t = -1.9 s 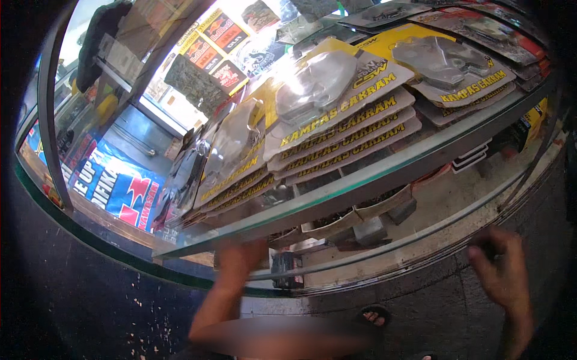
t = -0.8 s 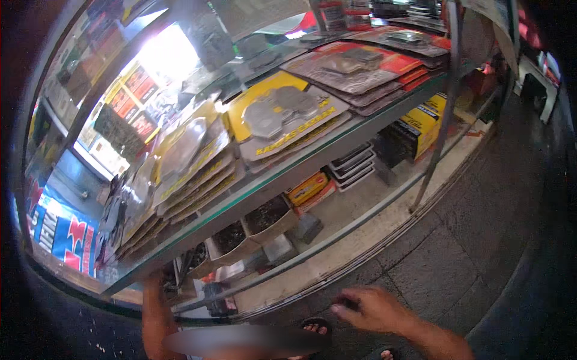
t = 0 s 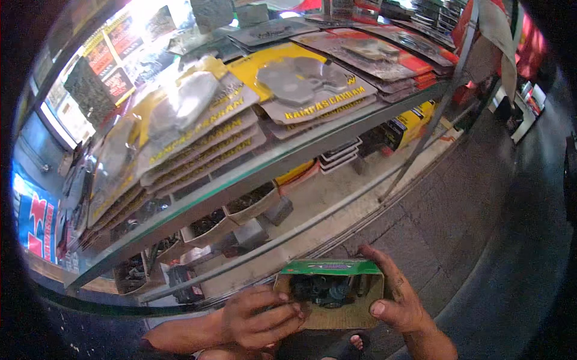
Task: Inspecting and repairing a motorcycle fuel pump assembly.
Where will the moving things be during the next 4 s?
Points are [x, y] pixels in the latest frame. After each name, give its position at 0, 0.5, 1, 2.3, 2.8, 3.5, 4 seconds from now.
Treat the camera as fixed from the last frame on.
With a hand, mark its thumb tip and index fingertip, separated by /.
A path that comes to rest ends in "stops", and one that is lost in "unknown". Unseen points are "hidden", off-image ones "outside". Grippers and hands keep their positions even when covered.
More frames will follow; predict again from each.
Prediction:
green cardboard parts box: [330, 293] [332, 307] [338, 299] [347, 273] [348, 269] [348, 277] [347, 291]
left hand: [293, 331]/[299, 318] [307, 326]/[304, 273] [310, 328]/[304, 272] [341, 313]/[327, 258] [342, 302]/[322, 254] [356, 305]/[330, 261] [354, 311]/[330, 275]
right hand: [371, 303]/[362, 251] [398, 298]/[363, 263] [362, 314]/[377, 254] [342, 306]/[347, 287] [345, 285]/[359, 271] [353, 276]/[365, 262] [352, 294]/[352, 284]

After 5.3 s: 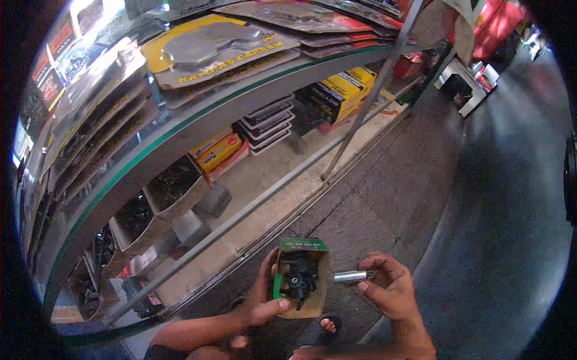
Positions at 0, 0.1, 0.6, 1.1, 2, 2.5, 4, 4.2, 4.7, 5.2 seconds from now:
green cardboard parts box: [300, 277] [298, 277] [297, 277] [292, 276] [290, 275] [289, 274] [290, 281] [290, 281] [290, 283] [282, 281]
silver cylindrical fuel pump motor: [352, 276] [349, 277] [351, 279] [354, 281] [340, 276] [343, 279] [346, 274] [344, 276] [344, 274] [337, 272]
left hand: [290, 305]/[279, 251] [289, 303]/[279, 252] [283, 302]/[278, 254] [281, 300]/[279, 253] [277, 294]/[276, 254] [274, 293]/[275, 257] [276, 294]/[284, 263] [275, 293]/[282, 264] [276, 297]/[282, 260] [267, 295]/[279, 265]
right hand: [357, 287]/[362, 263] [356, 287]/[361, 263] [358, 284]/[359, 263] [363, 279]/[351, 243] [349, 279]/[343, 254] [353, 282]/[349, 266] [331, 282]/[335, 261] [348, 272]/[328, 267] [356, 274]/[331, 259] [339, 286]/[338, 262]

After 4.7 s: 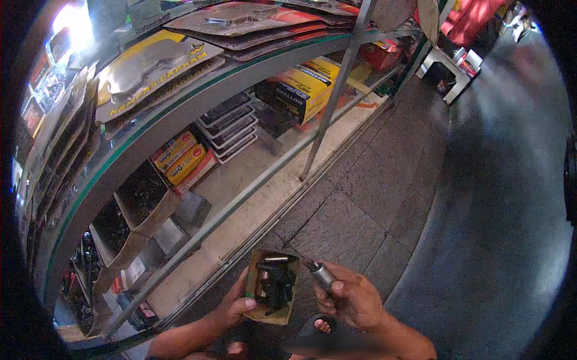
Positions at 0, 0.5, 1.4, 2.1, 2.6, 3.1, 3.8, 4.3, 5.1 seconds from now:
green cardboard parts box: [272, 287] [264, 286] [155, 321] [160, 312] [187, 316] hidden hidden hidden hidden
silver cylindrical fuel pump motor: [324, 276] [315, 275] [255, 297] [282, 329] [257, 342] [264, 345] [271, 345] [269, 318] hidden
left hand: [256, 302]/[264, 265] [248, 301]/[262, 269] [132, 352]/[143, 305] [118, 326]/[139, 296] [158, 323]/[163, 321] [52, 225]/[61, 224] [85, 295]/[81, 285] [134, 345]/[117, 329] outside/[102, 354]
right hand: [334, 277]/[310, 262] [317, 290]/[316, 265] [271, 311]/[245, 285] [254, 302]/[241, 297] [214, 322]/[218, 325] [220, 330]/[212, 328] [231, 335]/[222, 336] [241, 302]/[236, 313] [486, 38]/[485, 79]

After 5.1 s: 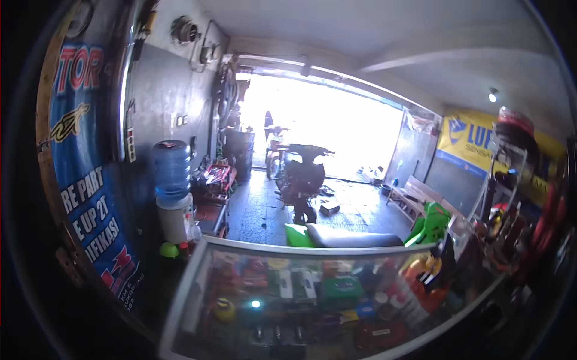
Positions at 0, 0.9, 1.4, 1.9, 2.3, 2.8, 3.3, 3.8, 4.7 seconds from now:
silver cylindrical fuel pump motor: hidden hidden hidden hidden hidden hidden [343, 168] [336, 178] [325, 192]
left hand: outside [223, 283]/[221, 286] [216, 265]/[212, 264] [282, 226]/[276, 228] [317, 225]/[311, 229] [334, 197]/[332, 200] [338, 167]/[342, 169] [322, 165]/[323, 168] [321, 190]/[321, 193]
right hand: outside [239, 327]/[235, 329] [227, 299]/[222, 299] [305, 276]/[302, 277] [363, 245]/[362, 247] [360, 141]/[360, 142] [341, 167]/[341, 169] [348, 177]/[348, 178] [325, 192]/[325, 193]

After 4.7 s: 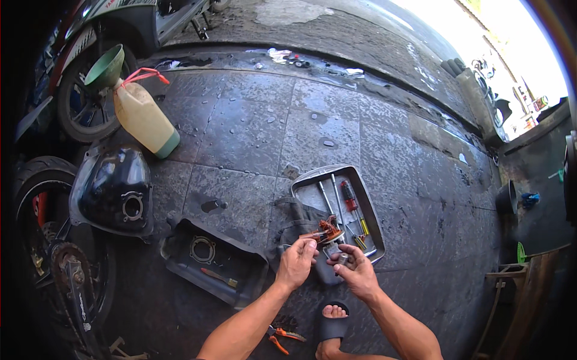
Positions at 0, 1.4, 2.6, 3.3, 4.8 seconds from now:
silver cylindrical fuel pump motor: [340, 258] hidden [282, 317] hidden [306, 284]
orange-handled pliers: [280, 336] [280, 339] [355, 227] stops
left hand: [316, 241]/[316, 239] [285, 334]/[282, 333] [281, 299]/[294, 313] [307, 255]/[298, 233] [313, 286]/[307, 257]
right hand: [334, 267]/[339, 246] [335, 283]/[331, 286] [361, 248]/[368, 240] [341, 260]/[345, 254] [325, 248]/[324, 245]

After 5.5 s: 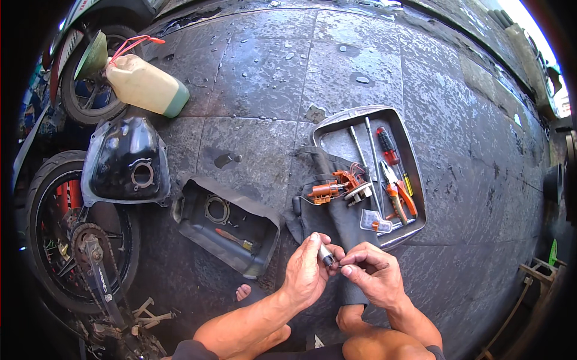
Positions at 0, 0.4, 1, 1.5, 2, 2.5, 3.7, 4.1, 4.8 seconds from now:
silver cylindrical fuel pump motor: [325, 255] [329, 257] [328, 255] [344, 262] [343, 261] [338, 259] [315, 229] hidden hidden
orange fuel pump assembly: [340, 187] [340, 187] [340, 187] [340, 187] [340, 187] [340, 187] [331, 194] [330, 195] [335, 218]
left hand: [311, 235]/[327, 238] [311, 237]/[329, 241] [325, 250]/[331, 248] [348, 272]/[344, 251] [343, 272]/[344, 253] [338, 268]/[341, 249] [307, 203]/[317, 208] [325, 201]/[313, 195] [343, 237]/[326, 225]
right hand: [346, 266]/[344, 261] [337, 274]/[339, 264] [349, 263]/[353, 255] [364, 264]/[370, 251] [359, 269]/[361, 254] [350, 272]/[355, 258] [348, 196]/[347, 183] [343, 201]/[341, 191] [354, 224]/[345, 215]

